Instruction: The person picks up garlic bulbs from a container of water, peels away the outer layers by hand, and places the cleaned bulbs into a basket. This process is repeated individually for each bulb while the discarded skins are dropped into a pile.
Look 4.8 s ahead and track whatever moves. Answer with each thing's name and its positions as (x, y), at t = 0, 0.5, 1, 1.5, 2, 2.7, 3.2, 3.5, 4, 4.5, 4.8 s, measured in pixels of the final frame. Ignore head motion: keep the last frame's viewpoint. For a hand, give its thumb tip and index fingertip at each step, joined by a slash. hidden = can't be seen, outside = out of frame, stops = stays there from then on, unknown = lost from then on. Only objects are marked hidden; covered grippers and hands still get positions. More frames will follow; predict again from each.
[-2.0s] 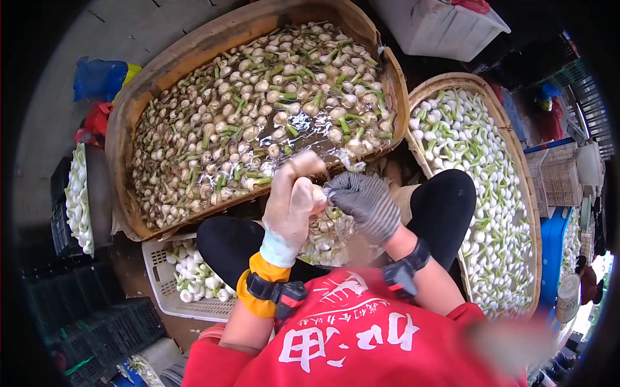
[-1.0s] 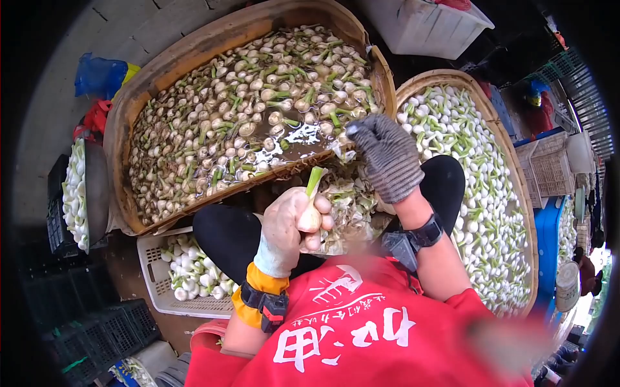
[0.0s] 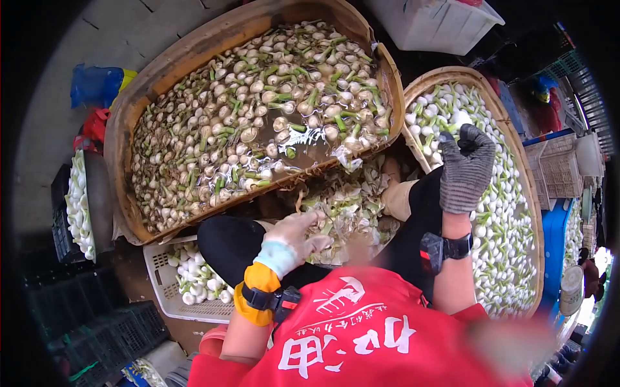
garlic bulb with green stem: hidden hidden (296, 147) (315, 200) (315, 241) (332, 240) (355, 203) (312, 198) (312, 207) (301, 232) (323, 153)
left hand: (324, 232)/(321, 220) (282, 148)/(293, 141) (280, 122)/(307, 129) (293, 173)/(322, 178) (292, 223)/(332, 204) (307, 218)/(317, 204) (332, 213)/(331, 197) (282, 185)/(323, 169) (324, 244)/(304, 183) (290, 247)/(296, 169) (316, 164)/(314, 140)
right hand: (443, 137)/(462, 131) (350, 208)/(351, 195) (342, 178)/(340, 167) (333, 200)/(336, 196) (380, 148)/(385, 147) (327, 218)/(340, 201) (373, 169)/(353, 144) (356, 186)/(354, 167) (339, 230)/(333, 210) (365, 138)/(379, 145) (333, 239)/(342, 233)

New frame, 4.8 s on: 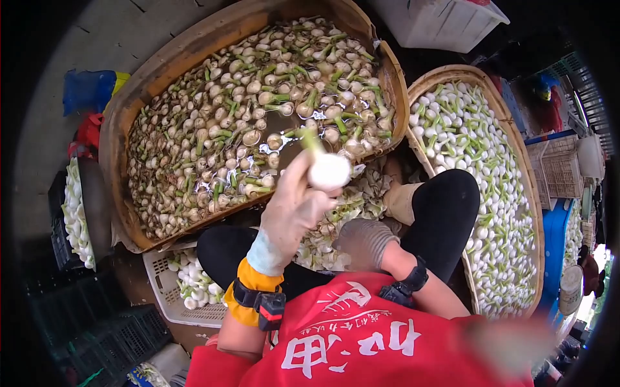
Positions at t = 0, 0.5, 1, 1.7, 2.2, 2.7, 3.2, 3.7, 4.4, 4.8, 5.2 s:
garlic bulb with green stem: hidden hidden (289, 168) (306, 235) (313, 260) (325, 245) (285, 210) (336, 243) (316, 233) (302, 245) (277, 258)
left hand: (322, 185)/(318, 153) (291, 154)/(284, 150) (264, 152)/(296, 145) (283, 220)/(306, 207) (298, 238)/(320, 237) (335, 258)/(317, 239) (248, 191)/(261, 192) (271, 234)/(301, 224) (290, 229)/(316, 210) (308, 257)/(307, 231) (278, 273)/(272, 227)
right hand: (336, 248)/(345, 242) (343, 222)/(343, 211) (333, 200)/(331, 187) (328, 226)/(329, 221) (327, 221)/(333, 209) (334, 231)/(331, 228) (349, 259)/(347, 238) (328, 276)/(313, 214) (327, 255)/(325, 214) (326, 257)/(333, 246) (326, 191)/(343, 186)

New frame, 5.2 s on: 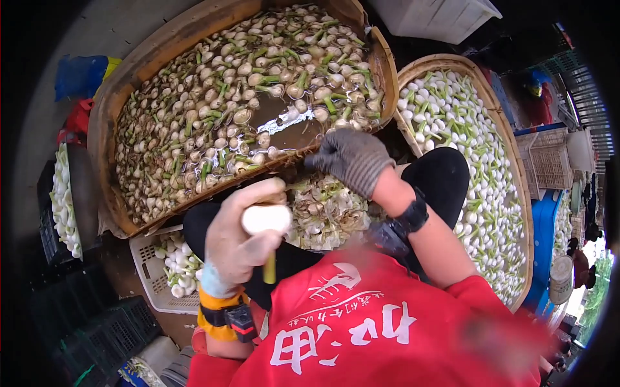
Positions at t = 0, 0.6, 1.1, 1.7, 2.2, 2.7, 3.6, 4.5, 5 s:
garlic bulb with green stem: hidden hidden (277, 131) (305, 173) (292, 203) (305, 221) (357, 173) hidden hidden
left hand: (268, 235)/(262, 190) (235, 139)/(237, 131) (274, 104)/(286, 126) (297, 152)/(300, 162) (268, 176)/(307, 187) (303, 204)/(321, 211) (303, 201)/(299, 189) (293, 155)/(295, 152) (268, 145)/(312, 151)
right hand: (316, 159)/(334, 156) (315, 206)/(323, 202) (337, 175)/(338, 174) (319, 183)/(322, 178) (311, 188)/(319, 184) (329, 183)/(331, 173) (376, 172)/(376, 162) (346, 196)/(346, 191) (325, 173)/(316, 155)

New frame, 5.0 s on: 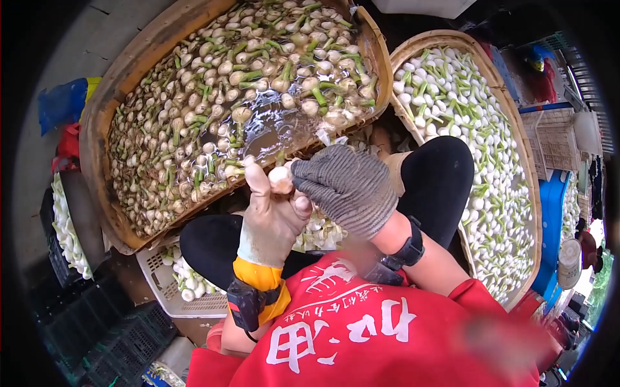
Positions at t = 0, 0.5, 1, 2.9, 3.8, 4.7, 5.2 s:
small garlic bulb with green stem: (280, 179) (293, 223) (283, 251) hidden hidden hidden hidden
garlic bulb with green stem: hidden hidden hidden hidden (265, 138) (282, 210) (285, 231)
left hand: (243, 168)/(293, 166) (274, 218)/(312, 219) (263, 232)/(301, 242) (211, 345)/(212, 348) (267, 118)/(279, 133) (259, 198)/(278, 160) (251, 221)/(299, 196)
right hand: (309, 190)/(297, 171) (307, 225)/(311, 217) (332, 198)/(334, 183) (323, 198)/(324, 187) (334, 179)/(331, 172) (305, 215)/(310, 208) (301, 246)/(296, 212)

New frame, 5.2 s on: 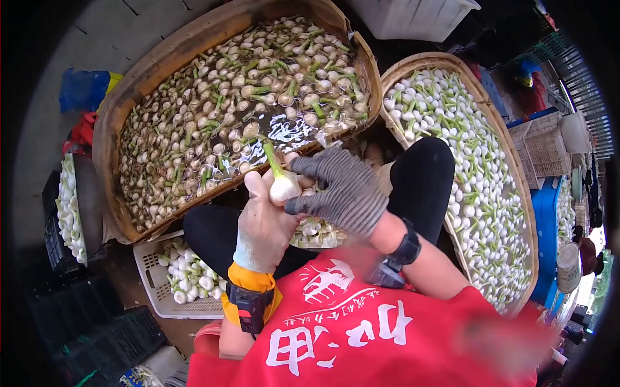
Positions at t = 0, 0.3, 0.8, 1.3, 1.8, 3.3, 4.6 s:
garlic bulb with green stem: (284, 188) (285, 192) (294, 194) (293, 177) (263, 173) hidden hidden
garlic bulb with green stem: (251, 130) (251, 130) (251, 130) (251, 130) (251, 130) hidden (286, 202)
left hand: (257, 174)/(298, 161) (284, 188)/(298, 167) (292, 187)/(302, 169) (295, 176)/(287, 155) (231, 155)/(240, 156) (253, 150)/(258, 145) (275, 176)/(300, 173)
right hand: (297, 202)/(295, 172) (297, 200)/(295, 189) (291, 172)/(301, 158) (303, 173)/(302, 166) (318, 221)/(317, 193) (317, 170)/(314, 154) (308, 191)/(312, 187)

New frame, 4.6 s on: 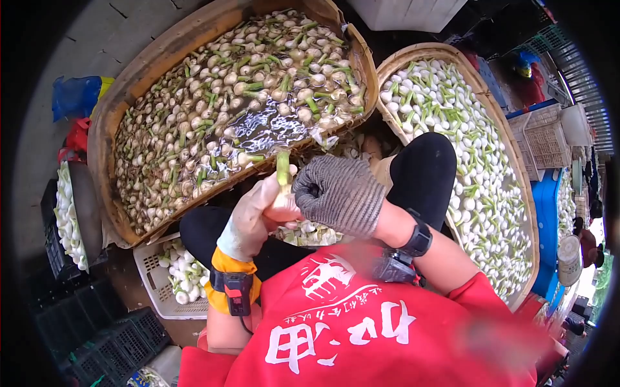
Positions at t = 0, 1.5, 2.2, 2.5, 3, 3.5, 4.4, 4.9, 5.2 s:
garlic bulb with green stem: (283, 200) (300, 169) hidden hidden hidden hidden hidden hidden hidden
garlic bulb with green stem: (245, 159) (245, 159) (245, 159) (261, 150) (276, 153) (281, 181) (304, 219) (454, 84) hidden
left hand: (267, 180)/(293, 174) (272, 157)/(296, 146) (243, 147)/(240, 139) (263, 159)/(263, 156) (247, 141)/(290, 139) (278, 170)/(302, 165) (303, 197)/(309, 191) (306, 209)/(305, 194) (228, 152)/(219, 152)
right hand: (302, 194)/(306, 189) (318, 174)/(324, 158) (294, 192)/(294, 173) (323, 175)/(322, 165) (297, 162)/(288, 148) (300, 169)/(306, 167) (297, 204)/(299, 181) (379, 148)/(394, 112) (314, 202)/(310, 177)

